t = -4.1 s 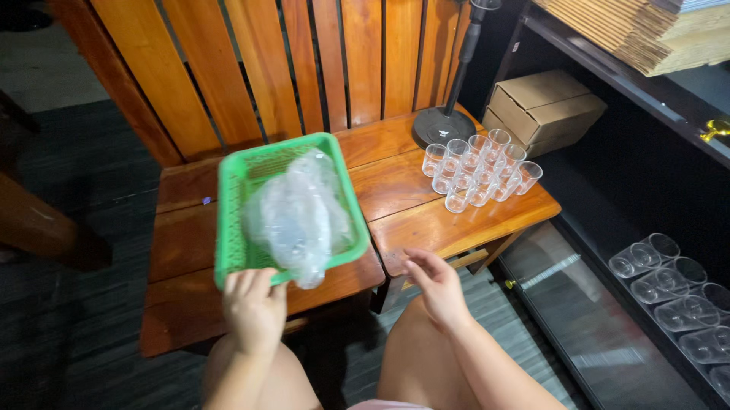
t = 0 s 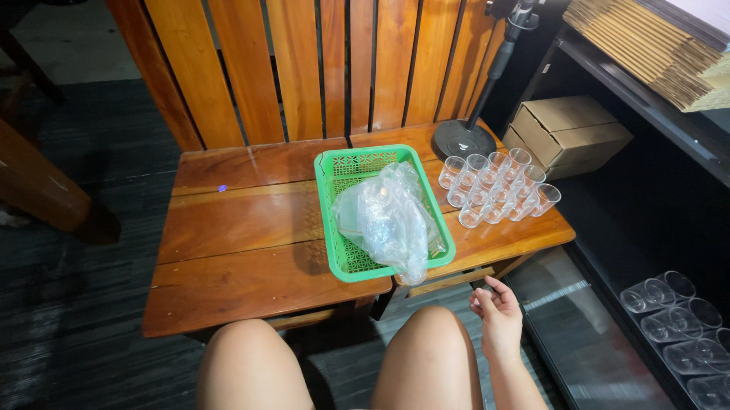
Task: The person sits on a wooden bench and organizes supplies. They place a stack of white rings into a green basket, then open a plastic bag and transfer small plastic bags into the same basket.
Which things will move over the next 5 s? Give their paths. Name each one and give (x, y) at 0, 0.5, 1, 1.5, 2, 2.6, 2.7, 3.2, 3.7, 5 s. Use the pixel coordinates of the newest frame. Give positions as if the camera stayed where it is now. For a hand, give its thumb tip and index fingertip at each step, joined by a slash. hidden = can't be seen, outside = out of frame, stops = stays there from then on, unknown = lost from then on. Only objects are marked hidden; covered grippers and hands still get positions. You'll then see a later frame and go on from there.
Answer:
stack of white tape rolls: hidden hidden hidden (73, 152) (221, 194) (272, 214) (276, 217) (287, 237) (284, 249) (288, 255)
right hand: (481, 297)/(488, 286) (480, 297)/(487, 285) (482, 294)/(488, 284) (213, 180)/(229, 116) (258, 202)/(266, 158) (314, 226)/(306, 191) (316, 229)/(306, 193) (262, 290)/(314, 213) (271, 289)/(312, 230) (412, 252)/(427, 228)

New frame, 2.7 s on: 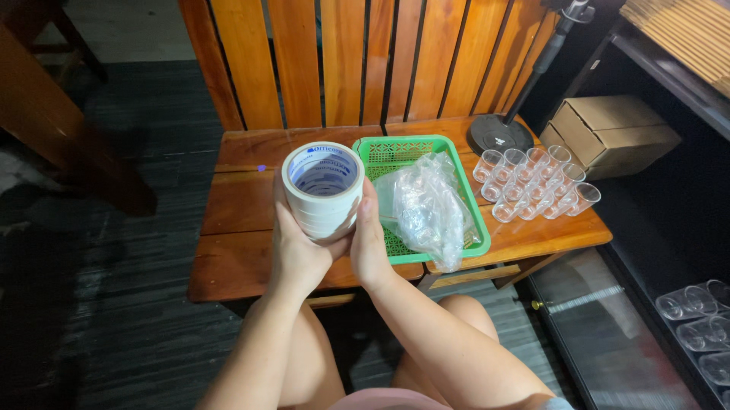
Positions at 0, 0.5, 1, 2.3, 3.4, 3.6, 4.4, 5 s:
clear plastic bag: (425, 208) (425, 208) (425, 208) (425, 208) (418, 194) (416, 189) (332, 102) (287, 146)
stack of white tape rolls: (324, 194) (328, 215) (322, 228) stops
left hand: (362, 238)/(277, 169) (354, 254)/(288, 191) (340, 261)/(282, 199) (341, 271)/(270, 212) (436, 237)/(418, 219) (434, 211)/(412, 202) (341, 124)/(332, 99) (301, 159)/(287, 138)
right hand: (367, 205)/(355, 171) (307, 262)/(357, 193) (311, 263)/(351, 211) (446, 239)/(463, 218) (437, 215)/(449, 208) (439, 204)/(442, 189) (336, 82)/(339, 84) (281, 144)/(277, 129)

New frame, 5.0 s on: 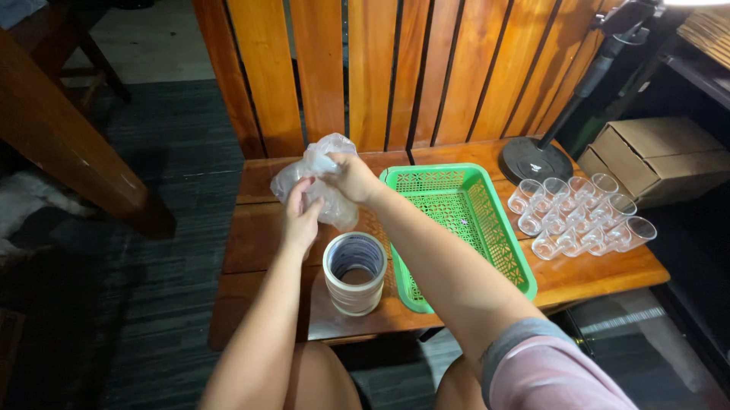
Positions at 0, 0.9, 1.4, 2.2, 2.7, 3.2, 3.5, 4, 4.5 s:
left hand: (330, 195)/(315, 172) (298, 259)/(293, 246) (332, 310)/(320, 303) (433, 345)/(448, 315) (431, 347)/(435, 304) (430, 346)/(433, 303) (436, 346)/(439, 309) (431, 349)/(440, 314) (428, 342)/(438, 324)
right hand: (309, 179)/(304, 163) (482, 283)/(483, 277) (491, 313)/(500, 293) (507, 297)/(500, 285) (522, 289)/(536, 268) (524, 292)/(531, 269) (529, 289)/(538, 270) (526, 290)/(537, 270) (532, 287)/(547, 275)

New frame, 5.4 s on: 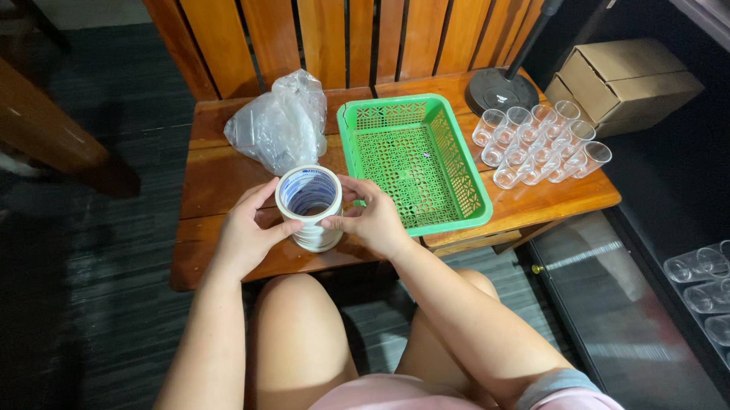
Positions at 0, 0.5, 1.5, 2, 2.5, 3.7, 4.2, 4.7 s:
white tape roll: (309, 194) (308, 191) (469, 176) (465, 187) (469, 189) stops
left hand: (308, 231)/(282, 185) (308, 225)/(280, 181) (455, 171)/(459, 158) (457, 169)/(451, 171) (475, 167)/(468, 176) (417, 174)/(410, 159) (270, 203)/(265, 190) (285, 207)/(280, 190)
right hand: (321, 232)/(340, 185) (323, 227)/(339, 181) (482, 214)/(504, 175) (481, 222)/(492, 187) (478, 222)/(494, 186) (478, 208)/(500, 178) (350, 225)/(365, 186) (321, 236)/(343, 191)

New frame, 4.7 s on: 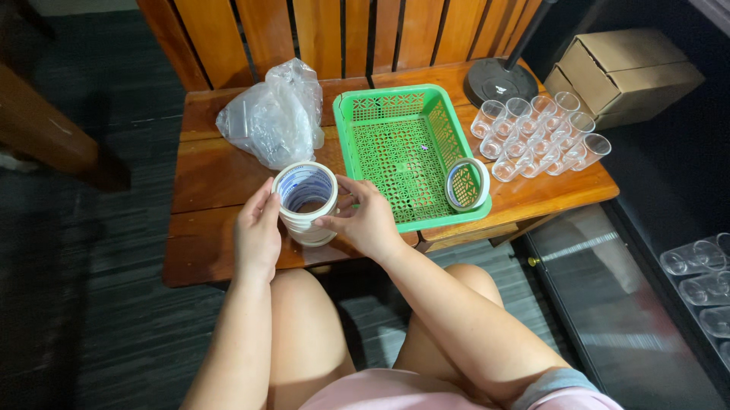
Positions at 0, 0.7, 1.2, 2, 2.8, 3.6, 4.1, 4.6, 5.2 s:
white tape roll: (305, 190) (324, 180) (436, 170) (455, 180) (462, 184) stops
left hand: (279, 201)/(274, 184) (298, 192)/(290, 171) (410, 177)/(408, 159) (448, 174)/(448, 166) (459, 171)/(456, 160) (423, 191)/(420, 162) (257, 199)/(255, 185) (278, 205)/(274, 191) (284, 207)/(277, 192)
right hand: (317, 231)/(340, 185) (340, 224)/(364, 172) (444, 211)/(479, 169) (464, 226)/(480, 187) (449, 220)/(482, 190) (449, 224)/(467, 197) (345, 231)/(358, 195) (324, 234)/(341, 192) (323, 231)/(337, 191)

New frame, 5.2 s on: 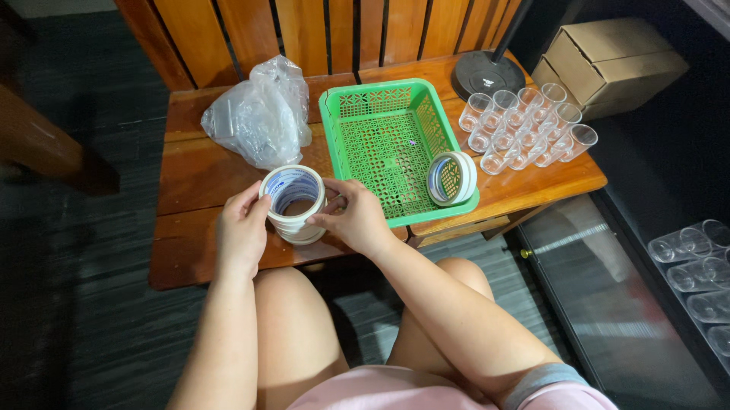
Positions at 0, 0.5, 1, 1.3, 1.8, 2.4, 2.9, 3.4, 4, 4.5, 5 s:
white tape roll: (292, 194) (291, 192) (324, 178) (389, 168) (435, 171) (440, 179) stops
left hand: (270, 204)/(263, 189) (274, 199)/(263, 184) (305, 194)/(290, 171) (371, 188)/(362, 155) (426, 177)/(423, 158) (437, 176)/(433, 161) (438, 176)/(429, 158) (440, 177)/(426, 157) (269, 186)/(266, 168) (268, 204)/(263, 186) (269, 206)/(267, 190)
right hand: (310, 228)/(324, 187) (309, 226)/(326, 188) (344, 215)/(362, 172) (401, 207)/(428, 167) (456, 225)/(465, 183) (448, 233)/(459, 189) (446, 232)/(461, 189) (446, 232)/(471, 189) (384, 217)/(390, 194) (314, 237)/(332, 197) (311, 232)/(330, 196)

